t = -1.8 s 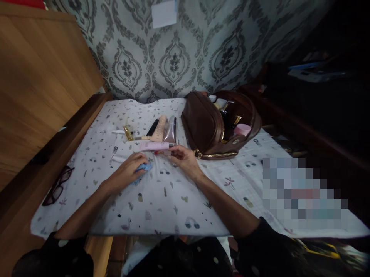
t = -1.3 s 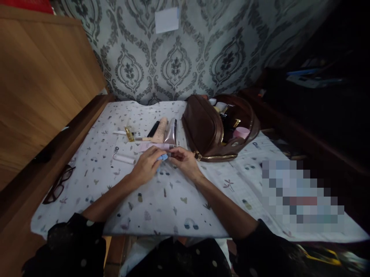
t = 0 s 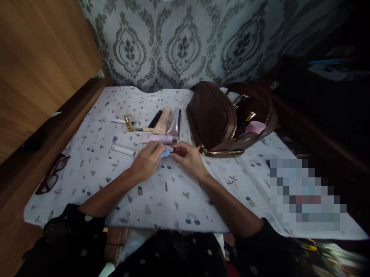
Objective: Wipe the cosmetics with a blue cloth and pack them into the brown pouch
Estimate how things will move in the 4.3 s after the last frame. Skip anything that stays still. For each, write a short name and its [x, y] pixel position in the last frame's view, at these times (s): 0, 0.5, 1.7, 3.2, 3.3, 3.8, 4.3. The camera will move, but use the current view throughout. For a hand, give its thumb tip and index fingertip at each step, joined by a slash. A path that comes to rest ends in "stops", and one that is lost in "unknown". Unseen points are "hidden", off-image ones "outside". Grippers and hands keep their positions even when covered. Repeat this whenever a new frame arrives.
blue cloth: [166, 153] [156, 154] [159, 156] [154, 157] [153, 157] [165, 154] [155, 159]
left hand: [161, 152]/[167, 152] [153, 151]/[158, 152] [156, 153]/[163, 152] [152, 152]/[157, 150] [151, 152]/[156, 150] [161, 154]/[168, 151] [153, 153]/[158, 153]

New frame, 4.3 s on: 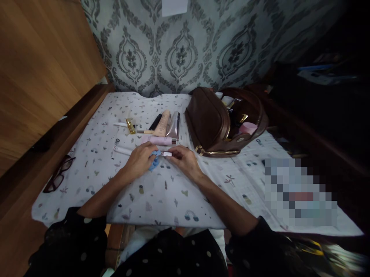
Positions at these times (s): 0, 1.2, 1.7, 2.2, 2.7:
blue cloth: [156, 159] [152, 161] [148, 163] [149, 162] [153, 160]
pink lip gloss tube: [165, 154] [164, 155] [162, 155] [162, 157] [178, 150]
right hand: [166, 156]/[167, 152] [164, 159]/[165, 155] [166, 159]/[165, 152] [165, 160]/[164, 155] [185, 154]/[185, 148]

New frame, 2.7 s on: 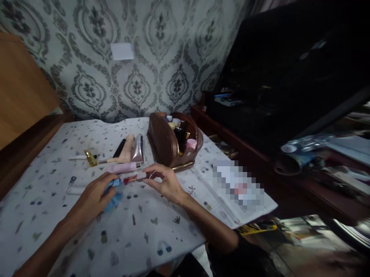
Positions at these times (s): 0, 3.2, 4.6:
pink lip gloss tube: [136, 178] [175, 127] hidden
right hand: [143, 180]/[143, 174] [181, 137]/[176, 139] [180, 143]/[177, 149]

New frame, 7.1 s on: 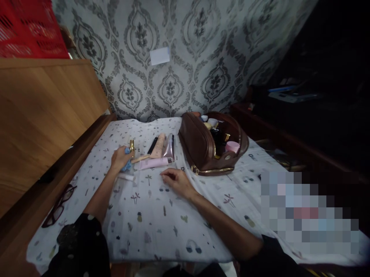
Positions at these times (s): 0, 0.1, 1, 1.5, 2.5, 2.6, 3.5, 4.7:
blue cloth: [127, 162] [136, 163] [155, 185] [154, 183] [152, 183] [152, 183] [153, 180] [152, 184]
small gold bottle: [132, 147] [143, 149] [161, 173] [162, 173] [159, 171] [159, 171] [161, 174] [163, 181]
left hand: [135, 152]/[131, 154] [146, 156]/[143, 157] [160, 171]/[160, 170] [157, 166]/[157, 171] [156, 165]/[159, 167] [156, 165]/[159, 168] [158, 168]/[157, 168] [161, 172]/[159, 171]
right hand: [163, 177]/[159, 176] [163, 172]/[159, 167] [161, 188]/[159, 174] [162, 182]/[161, 173] [161, 181]/[165, 176] [162, 179]/[164, 177] [162, 180]/[162, 179] [163, 181]/[158, 175]

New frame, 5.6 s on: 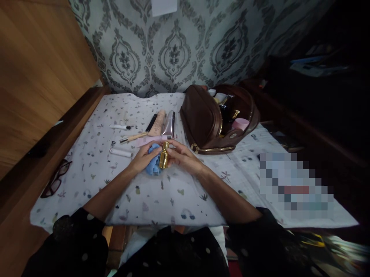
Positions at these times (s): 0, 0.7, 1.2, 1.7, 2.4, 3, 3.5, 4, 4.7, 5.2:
blue cloth: [153, 162] [161, 160] [160, 160] [161, 164] [161, 163] [159, 160] [158, 158] [158, 161] [158, 159] [160, 155]
small gold bottle: [164, 155] [165, 152] [167, 151] [168, 157] [168, 154] [167, 152] [166, 149] [165, 152] [170, 149] [172, 148]
left hand: [163, 148]/[163, 148] [169, 161]/[170, 147] [169, 159]/[171, 147] [168, 156]/[172, 152] [167, 157]/[170, 150] [167, 158]/[168, 147] [165, 154]/[164, 148] [163, 149]/[165, 148] [163, 151]/[166, 146] [165, 153]/[165, 150]
right hand: [166, 150]/[160, 143] [166, 147]/[170, 145] [169, 144]/[169, 144] [170, 145]/[171, 141] [170, 143]/[177, 148] [170, 144]/[172, 146] [171, 144]/[170, 143] [171, 145]/[169, 143] [173, 140]/[176, 146] [173, 141]/[176, 147]

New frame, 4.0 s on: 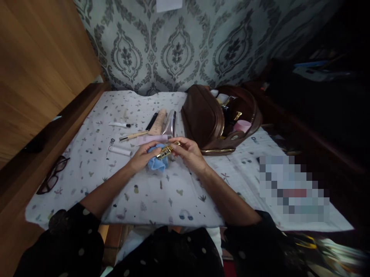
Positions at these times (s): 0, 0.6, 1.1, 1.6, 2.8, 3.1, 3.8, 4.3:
blue cloth: [157, 160] [158, 158] [160, 154] [166, 164] [210, 129] [210, 129] [207, 130] [208, 131]
small gold bottle: [165, 152] [170, 149] [172, 148] [196, 148] [230, 109] [229, 112] [228, 116] [227, 120]
left hand: [163, 148]/[165, 147] [163, 150]/[166, 146] [166, 153]/[166, 150] [171, 144]/[167, 143] [207, 134]/[227, 123] [206, 133]/[227, 123] [204, 135]/[224, 124] [205, 135]/[223, 124]
right hand: [172, 144]/[170, 142] [174, 140]/[176, 146] [174, 140]/[176, 146] [197, 154]/[193, 145] [232, 112]/[228, 109] [222, 114]/[216, 114] unknown

